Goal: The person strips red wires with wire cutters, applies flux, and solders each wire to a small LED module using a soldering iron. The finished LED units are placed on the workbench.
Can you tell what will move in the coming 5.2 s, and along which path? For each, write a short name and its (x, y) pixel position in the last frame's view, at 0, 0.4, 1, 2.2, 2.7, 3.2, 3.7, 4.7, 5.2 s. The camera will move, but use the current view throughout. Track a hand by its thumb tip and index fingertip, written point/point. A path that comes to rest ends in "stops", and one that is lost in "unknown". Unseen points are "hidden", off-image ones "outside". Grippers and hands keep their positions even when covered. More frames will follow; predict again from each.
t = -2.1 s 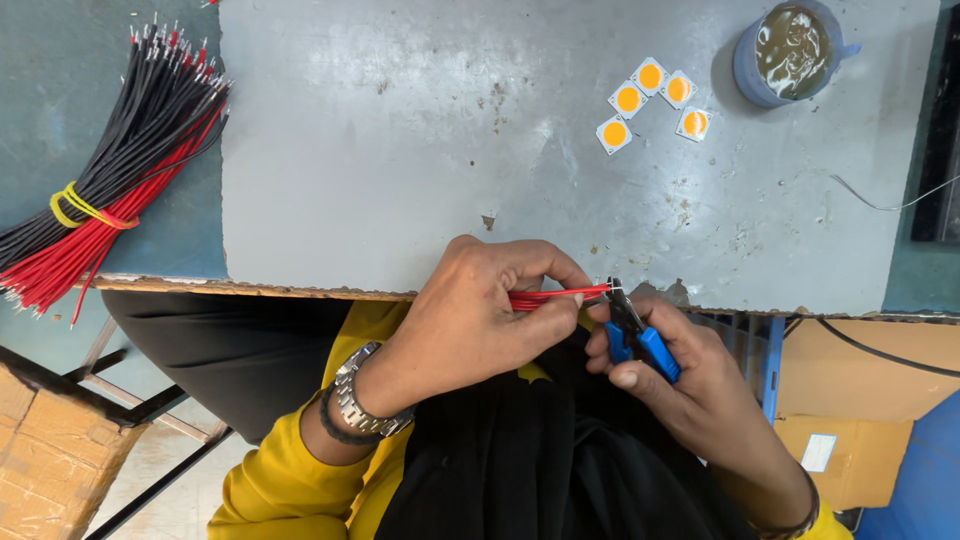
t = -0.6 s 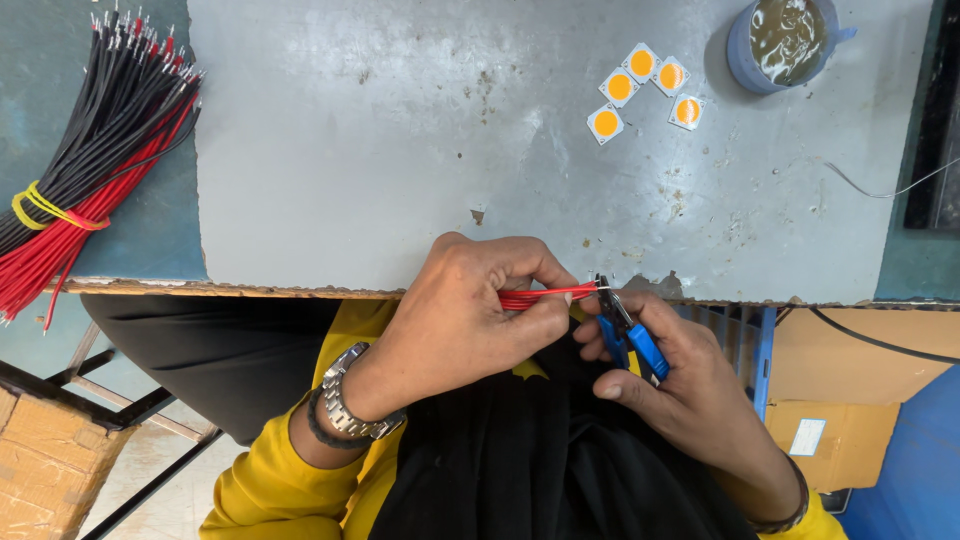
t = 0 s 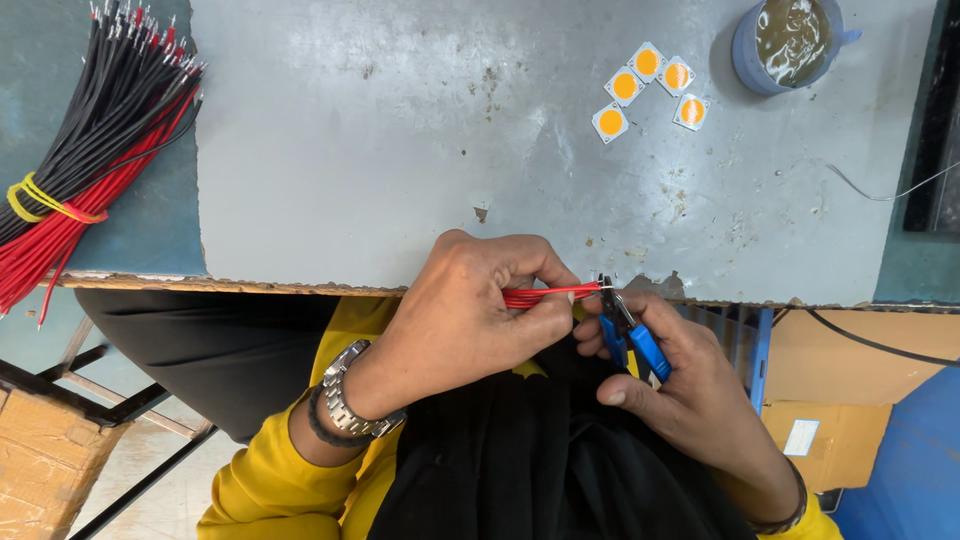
small bunch of red wires: (528, 297) (518, 285) (492, 264) (464, 238) (398, 123) (313, 135) (269, 174) (324, 161) hidden
blue-handled wire cutters: (627, 330) (622, 320) (600, 303) (588, 283) (566, 233) (454, 278) (429, 308) (583, 348) outside
left hand: (562, 300)/(560, 297) (550, 288)/(552, 286) (524, 267)/(531, 262) (499, 242)/(501, 241) (417, 132)/(440, 82) (297, 181)/(331, 149) (266, 225)/(297, 196) (292, 238)/(334, 203) unknown
right hand: (593, 393)/(590, 304) (584, 387)/(585, 296) (560, 362)/(566, 275) (545, 345)/(551, 265) (527, 282)/(535, 224) (420, 353)/(443, 248) (384, 397)/(416, 278) (560, 426)/(546, 304) (899, 191)/outside

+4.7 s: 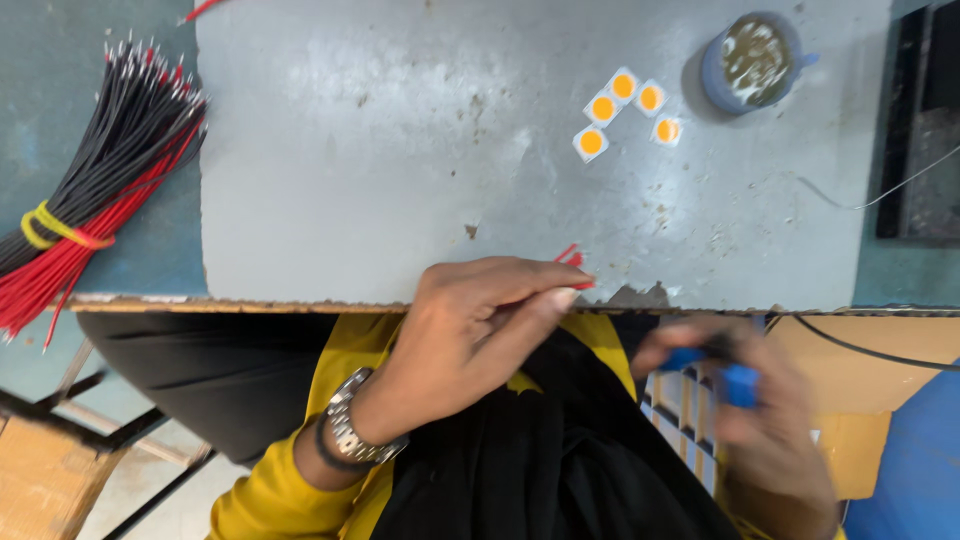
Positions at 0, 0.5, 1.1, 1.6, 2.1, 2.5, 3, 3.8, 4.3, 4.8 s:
small bunch of red wires: (570, 261) (513, 290) (354, 286) (375, 284) (315, 292) (379, 238) (442, 235) (466, 274) (468, 267) (448, 270)
blue-handled wire cutters: (717, 368) (959, 241) (902, 245) stops
left hand: (554, 305)/(570, 283) (511, 293)/(511, 252) (355, 309)/(360, 291) (375, 304)/(372, 291) (320, 344)/(323, 319) (391, 249)/(373, 237) (437, 245)/(430, 241) (537, 244)/(532, 242) (544, 246)/(544, 233) (530, 252)/(528, 233)
right hand: (710, 413)/(675, 339) (895, 267)/outside (713, 428)/(661, 322) (729, 367)/(708, 287) (710, 347)/(711, 310) (731, 300)/(781, 258) (803, 239)/(815, 223) (788, 291)/(823, 288) (773, 291)/(787, 271) (760, 317)/(781, 282)

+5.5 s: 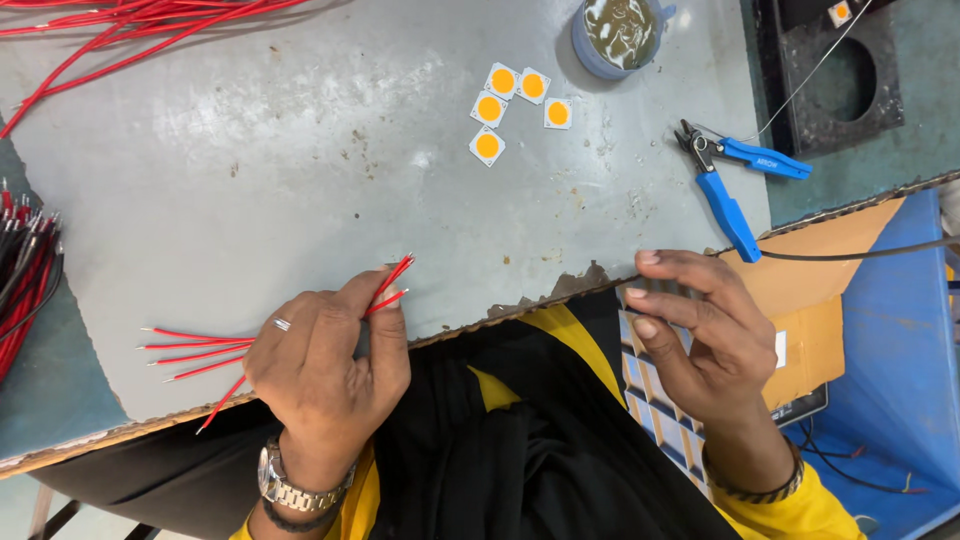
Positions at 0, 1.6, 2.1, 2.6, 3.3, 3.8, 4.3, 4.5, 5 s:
small bunch of red wires: (293, 333) (389, 223) (395, 215) (385, 267) (335, 329) (314, 323) (312, 315) (311, 310) (310, 307)
left hand: (382, 285)/(374, 275) (458, 204)/(433, 201) (462, 198)/(439, 189) (446, 251)/(428, 254) (413, 295)/(408, 281) (390, 294)/(384, 280) (394, 285)/(387, 275) (394, 279)/(387, 271) (391, 276)/(385, 269)

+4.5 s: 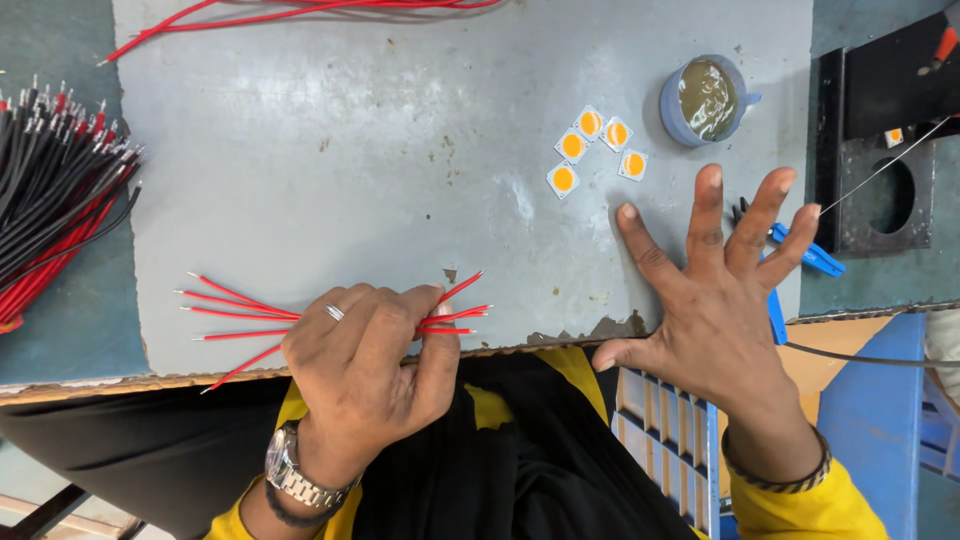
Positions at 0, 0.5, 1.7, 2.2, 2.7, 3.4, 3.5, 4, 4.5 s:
small bunch of red wires: (342, 320) (342, 317) (317, 323) (329, 343) (333, 332) (505, 389) (503, 395) (499, 384) (459, 389)
left hand: (431, 304)/(429, 296) (430, 301)/(427, 293) (419, 314)/(414, 291) (423, 329)/(415, 315) (428, 318)/(418, 308) (578, 387)/(574, 375) (580, 383)/(578, 376) (581, 369)/(570, 371) (544, 359)/(531, 365)
right hand: (587, 357)/(621, 217) (580, 391)/(602, 256) (495, 425)/(516, 307) (535, 425)/(548, 278) (486, 432)/(489, 338) (780, 313)/(629, 278) (769, 310)/(621, 288) (765, 342)/(589, 298) (777, 386)/(615, 343)

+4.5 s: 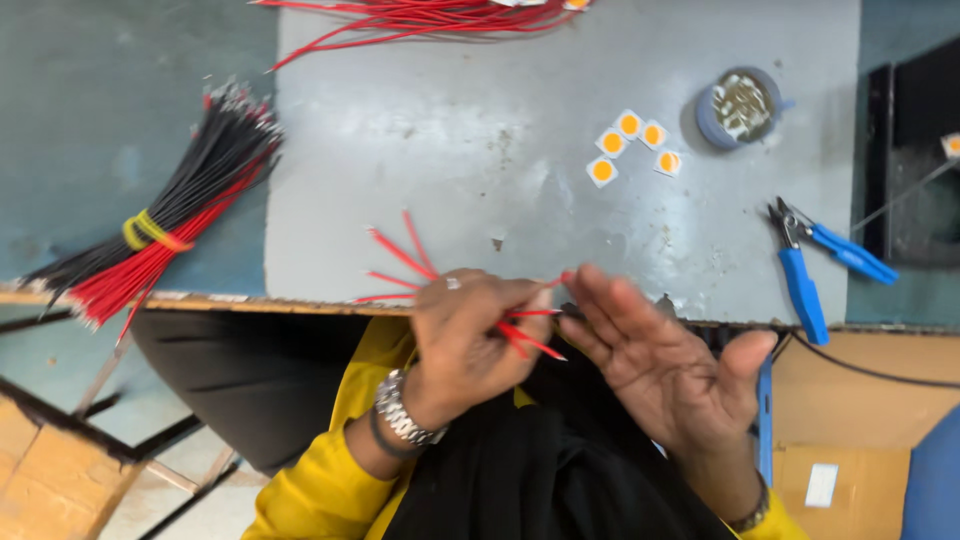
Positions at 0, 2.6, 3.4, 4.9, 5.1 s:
left hand: (545, 291)/(532, 291) outside (240, 465)/(245, 425) outside outside
right hand: (767, 345)/(617, 298) (664, 191)/(612, 190) (584, 294)/(572, 283) unknown

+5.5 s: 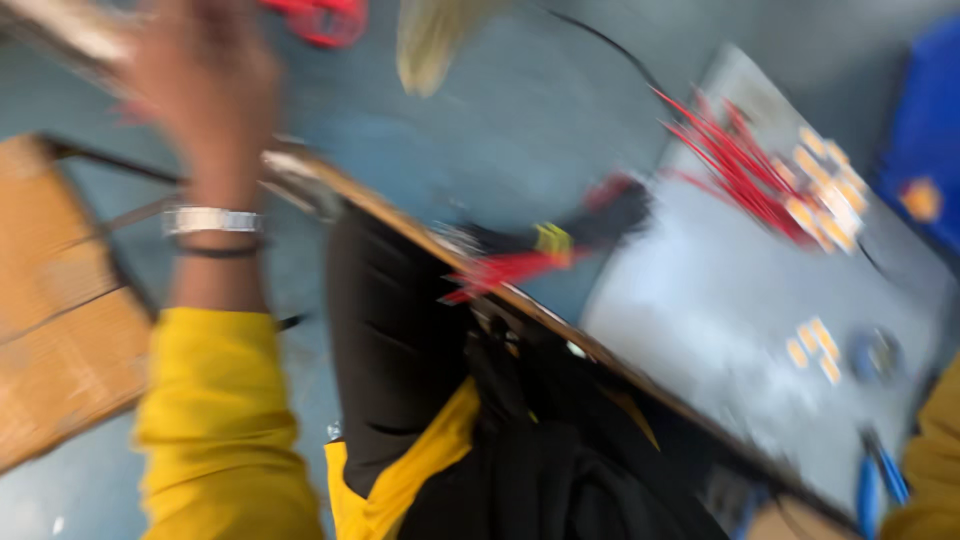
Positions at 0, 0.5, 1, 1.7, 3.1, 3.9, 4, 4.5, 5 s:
small bunch of red wires: hidden hidden (552, 327) (558, 297) (533, 283) (532, 338) (536, 347) (712, 374) (716, 394)
pale green cloth rag: (438, 33) (882, 538) (683, 436) (604, 406) (590, 360) (607, 127) (570, 102) (566, 20) (566, 20)
left hand: outside (546, 306)/(559, 310) (611, 350)/(606, 337) (588, 297)/(587, 287) (542, 290)/(524, 300) (549, 349)/(540, 344) (551, 354)/(545, 344) (744, 390)/(728, 383) (763, 417)/(743, 416)
right hand: (735, 8)/outside (880, 470)/(882, 449) (621, 451)/(694, 371) (624, 414)/(617, 353) (590, 401)/(580, 351) (789, 275)/(824, 230) (799, 282)/(835, 239) (898, 435)/(955, 402) (752, 398)/(778, 355)

